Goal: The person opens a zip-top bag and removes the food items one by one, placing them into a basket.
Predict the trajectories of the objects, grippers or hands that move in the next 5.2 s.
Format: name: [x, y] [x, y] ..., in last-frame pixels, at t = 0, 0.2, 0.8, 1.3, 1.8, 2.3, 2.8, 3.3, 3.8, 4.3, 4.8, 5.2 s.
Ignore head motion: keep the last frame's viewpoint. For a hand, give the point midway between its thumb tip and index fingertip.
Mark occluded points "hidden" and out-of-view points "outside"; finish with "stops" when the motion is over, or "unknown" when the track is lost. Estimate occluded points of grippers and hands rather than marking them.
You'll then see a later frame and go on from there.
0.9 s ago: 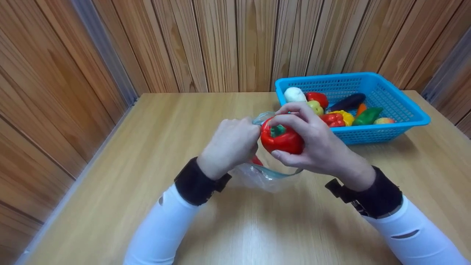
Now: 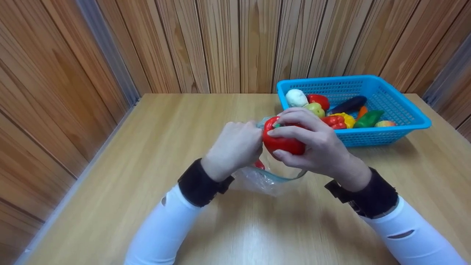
red bell pepper: [283, 137] [287, 133] [286, 134] [293, 125] [321, 100] [342, 96] [358, 104] stops
clear zip-top bag with teal seal: [271, 166] [272, 165] [272, 164] [274, 158] [277, 156] [277, 156] [276, 156] [277, 156] [275, 157] [270, 146] [272, 119] [280, 124]
large toy strawberry: [258, 164] [259, 164] [258, 164] [259, 163] [259, 164] [258, 164] [258, 164] [258, 165] [258, 165] [264, 156] [270, 157] [274, 158]
left hand: [268, 143] [267, 141] [264, 144] [260, 143] [256, 145] [256, 147] [257, 148] [256, 148] [257, 149] [267, 141] [288, 156] [291, 159]
right hand: [277, 144] [278, 140] [277, 146] [286, 135] [317, 101] [338, 92] [338, 108] [322, 103] [296, 120] [275, 150] [270, 156] [279, 161]

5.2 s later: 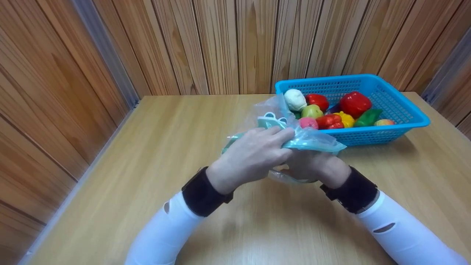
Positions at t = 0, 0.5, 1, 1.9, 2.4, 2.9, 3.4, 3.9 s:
clear zip-top bag with teal seal: [278, 125] [275, 124] [281, 123] [283, 123] [283, 122] [273, 126] [272, 137] [272, 135]
large toy strawberry: [273, 158] [279, 159] [281, 154] [284, 152] [285, 152] [291, 144] [318, 119] [332, 107]
left hand: [290, 159] [288, 151] [278, 138] [289, 140] [290, 141] [277, 126] [268, 127] [259, 134]
right hand: [278, 162] [270, 156] [274, 147] [274, 145] [276, 148] [283, 144] [313, 110] [334, 89]

